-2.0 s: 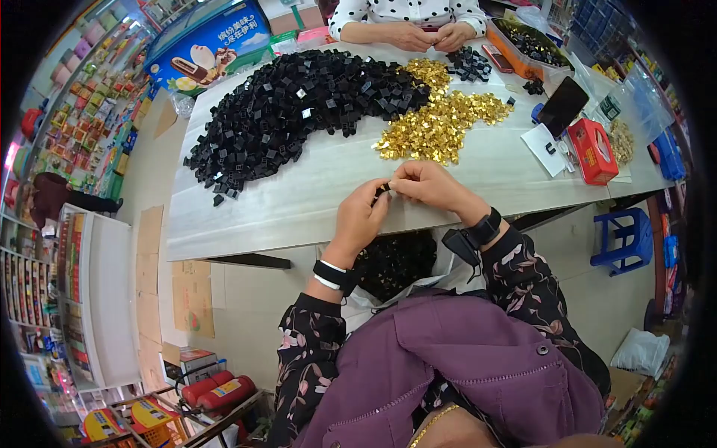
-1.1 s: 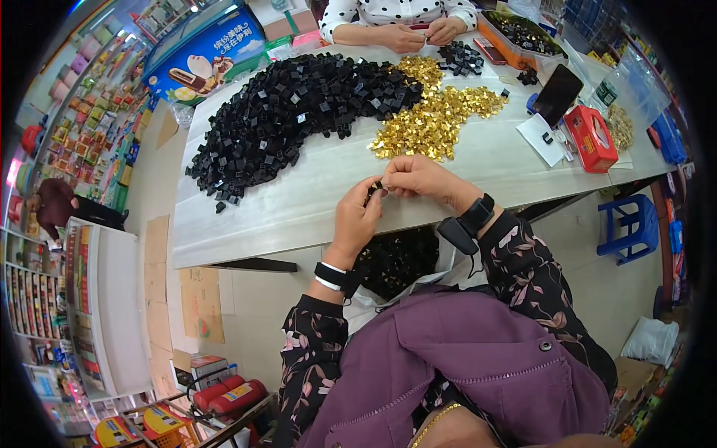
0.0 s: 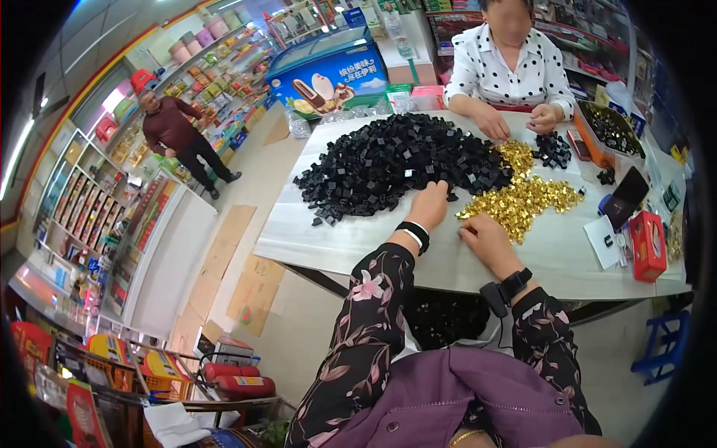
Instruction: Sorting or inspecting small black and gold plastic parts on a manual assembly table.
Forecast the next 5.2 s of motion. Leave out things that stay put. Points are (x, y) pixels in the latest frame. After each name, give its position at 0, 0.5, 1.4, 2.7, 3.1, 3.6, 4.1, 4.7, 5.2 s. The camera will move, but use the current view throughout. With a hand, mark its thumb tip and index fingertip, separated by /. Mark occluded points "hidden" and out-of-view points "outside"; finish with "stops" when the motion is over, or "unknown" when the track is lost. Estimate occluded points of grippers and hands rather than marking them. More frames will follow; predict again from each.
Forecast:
black plastic housing: hidden (442, 220) (458, 244) (457, 250) (460, 251) (454, 243) (455, 253) (457, 252) (453, 245)
small gold metal clip: hidden (466, 222) hidden (465, 248) (466, 249) (460, 244) (460, 251) (462, 250) (458, 243)
left hand: (445, 201)/(440, 194) (448, 224)/(445, 218) (458, 248)/(461, 238) (460, 255)/(463, 247) (460, 256)/(464, 245) (458, 249)/(463, 241) (461, 257)/(461, 247) (460, 260)/(464, 249) (456, 250)/(462, 240)
right hand: (464, 233)/(468, 230) (470, 224)/(471, 226) (471, 242)/(467, 238) (470, 245)/(469, 247) (468, 248)/(471, 253) (476, 247)/(473, 245) (468, 248)/(464, 246) (471, 249)/(470, 250) (465, 241)/(465, 247)

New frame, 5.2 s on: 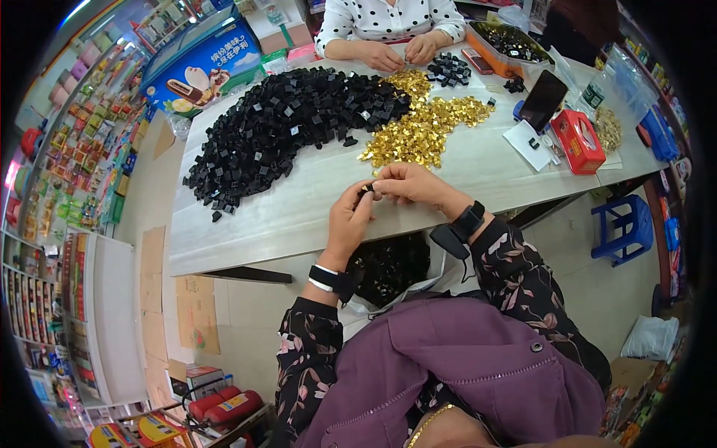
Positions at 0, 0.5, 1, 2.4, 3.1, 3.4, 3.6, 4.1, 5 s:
black plastic housing: (365, 190) (369, 193) (362, 188) (364, 188) (374, 196) (374, 198) (372, 197) (351, 194) (371, 199)
small gold metal clip: hidden hidden hidden (384, 168) (383, 191) (379, 195) (377, 194) (359, 190) hidden
small gold metal clip: hidden hidden hidden (378, 179) (378, 179) (378, 179) (378, 179) (380, 178) (378, 194)
right hand: (377, 183)/(379, 189) (380, 186)/(383, 192) (376, 186)/(380, 191) (386, 168)/(387, 170) (385, 188)/(386, 194) (383, 191)/(390, 198) (381, 192)/(390, 200) (386, 180)/(388, 172) (382, 193)/(387, 199)

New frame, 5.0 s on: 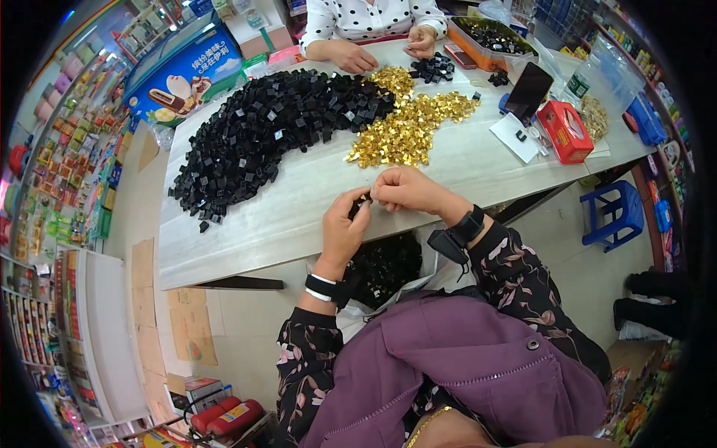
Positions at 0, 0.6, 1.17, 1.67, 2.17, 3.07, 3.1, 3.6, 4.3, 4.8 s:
black plastic housing: hidden hidden hidden hidden (322, 136) (338, 189) (344, 185) (355, 189) (367, 191) (366, 190)
left hand: (367, 205)/(365, 191) (368, 205)/(370, 192) (374, 233)/(379, 224) (352, 189)/(352, 168) (324, 158)/(321, 148) (343, 185)/(343, 176) (347, 185)/(346, 177) (360, 193)/(358, 186) (371, 197)/(372, 184) (368, 196)/(370, 182)
right hand: (373, 193)/(377, 199) (372, 198)/(379, 203) (387, 172)/(388, 164) (386, 170)/(390, 168) (384, 172)/(388, 169) (379, 178)/(379, 175) (379, 179)/(378, 175) (372, 184)/(368, 177) (378, 188)/(374, 180) (376, 185)/(376, 185)

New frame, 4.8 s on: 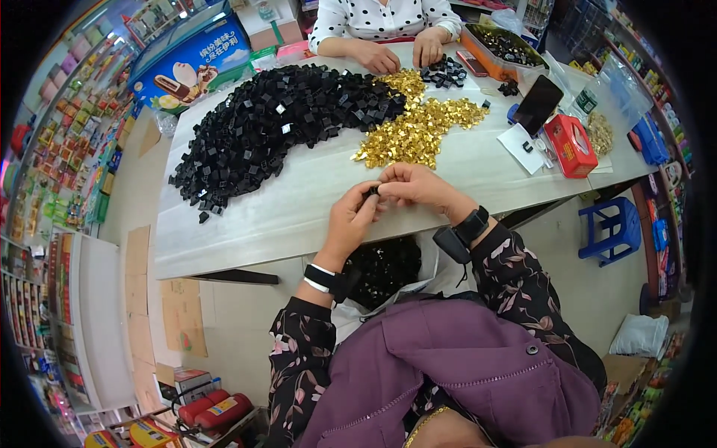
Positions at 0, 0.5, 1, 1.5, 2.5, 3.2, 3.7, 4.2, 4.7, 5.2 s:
black plastic housing: hidden hidden hidden hidden hidden hidden (332, 144) (356, 192) (362, 197) (362, 203)
small gold metal clip: hidden hidden hidden hidden hidden hidden hidden (372, 176) (369, 191) (368, 199)
left hand: (373, 197)/(375, 183) (372, 191)/(367, 181) (380, 201)/(373, 177) (379, 201)/(382, 189) (349, 182)/(360, 177) (319, 128)/(325, 130) (331, 152)/(325, 141) (360, 196)/(359, 188) (367, 205)/(365, 192) (365, 206)/(368, 194)
right hand: (381, 187)/(381, 187) (389, 181)/(393, 176) (384, 186)/(383, 183) (390, 189)/(390, 189) (376, 173)/(375, 165) (385, 185)/(382, 181) (384, 184)/(384, 180) (378, 181)/(376, 179) (374, 188)/(371, 184) (370, 197)/(376, 203)

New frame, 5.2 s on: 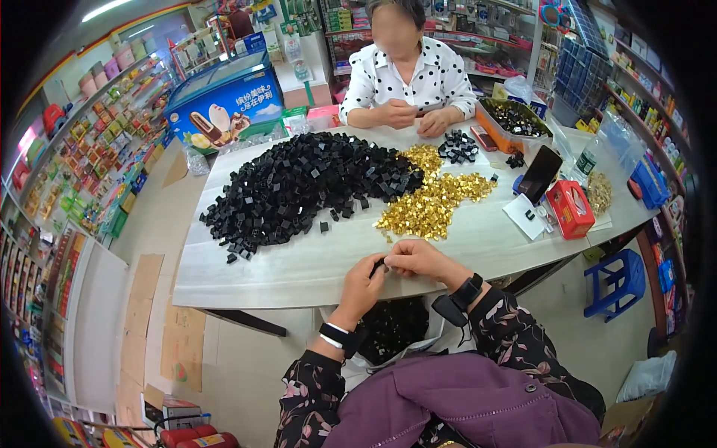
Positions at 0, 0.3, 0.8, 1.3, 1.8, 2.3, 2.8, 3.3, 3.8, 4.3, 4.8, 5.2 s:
black plastic housing: (380, 263) (366, 248) (363, 253) (369, 249) (375, 254) (378, 255) (377, 255) hidden hidden hidden hidden hidden
black plastic housing: (324, 226) (324, 226) (324, 226) (324, 226) (324, 226) (324, 226) (324, 226) (324, 226) (345, 229) (381, 258) (384, 262) (363, 247)
small gold metal clip: (385, 260) (372, 245) (366, 250) (365, 249) hidden hidden hidden hidden hidden hidden hidden hidden
small gold metal clip: hidden hidden hidden hidden hidden hidden hidden hidden (382, 254) (388, 253) (390, 258) (369, 243)
left hand: (382, 266)/(385, 256) (371, 254)/(371, 245) (374, 252)/(369, 244) (374, 254)/(373, 242) (381, 257)/(382, 248) (382, 260)/(384, 250) (381, 260)/(383, 250) (331, 225)/(336, 228) (345, 238)/(342, 226) (384, 264)/(386, 253) (388, 266)/(389, 256) (374, 250)/(374, 242)
right hand: (387, 258)/(392, 265) (388, 243)/(390, 251) (387, 241)/(389, 235) (391, 244)/(393, 238) (389, 250)/(385, 247) (389, 250)/(386, 249) (385, 251)/(387, 253) (386, 258)/(382, 256) (387, 259)/(382, 255) (395, 252)/(389, 250) (393, 258)/(397, 261) (387, 234)/(393, 237)

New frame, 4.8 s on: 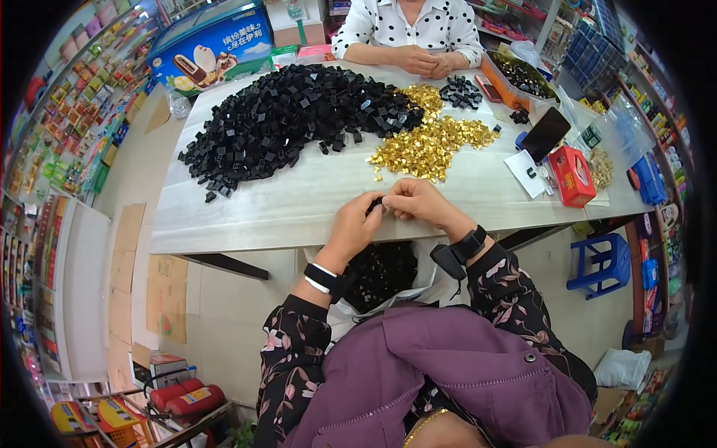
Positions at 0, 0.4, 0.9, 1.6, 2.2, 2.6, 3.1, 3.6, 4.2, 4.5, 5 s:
black plastic housing: (376, 203) (355, 185) (365, 194) (375, 198) (359, 187) hidden hidden hidden hidden hidden hidden
black plastic housing: hidden hidden hidden hidden hidden hidden (350, 150) (366, 191) (374, 200) (373, 199) (351, 192)
small gold metal clip: (383, 199) (361, 182) hidden hidden hidden hidden hidden hidden hidden hidden hidden
small gold metal clip: hidden (379, 174) (385, 182) (382, 193) (365, 183) hidden hidden hidden hidden hidden hidden
small gold metal clip: hidden hidden hidden hidden hidden hidden hidden (371, 186) (381, 197) (378, 197) (357, 190)
left hand: (380, 208)/(382, 197) (366, 189)/(366, 181) (371, 192)/(369, 182) (377, 204)/(381, 192) (363, 192)/(369, 185) (350, 141)/(345, 137) (344, 153)/(345, 144) (370, 198)/(371, 185) (376, 206)/(379, 196) (372, 205)/(375, 193) (363, 191)/(358, 183)
right hand: (386, 199)/(390, 203) (381, 173)/(386, 178) (386, 185)/(385, 183) (387, 192)/(388, 193) (375, 181)/(378, 189) (379, 178)/(379, 173) (383, 184)/(384, 180) (379, 187)/(376, 184) (388, 195)/(386, 197) (381, 194)/(385, 200) (380, 172)/(389, 165)

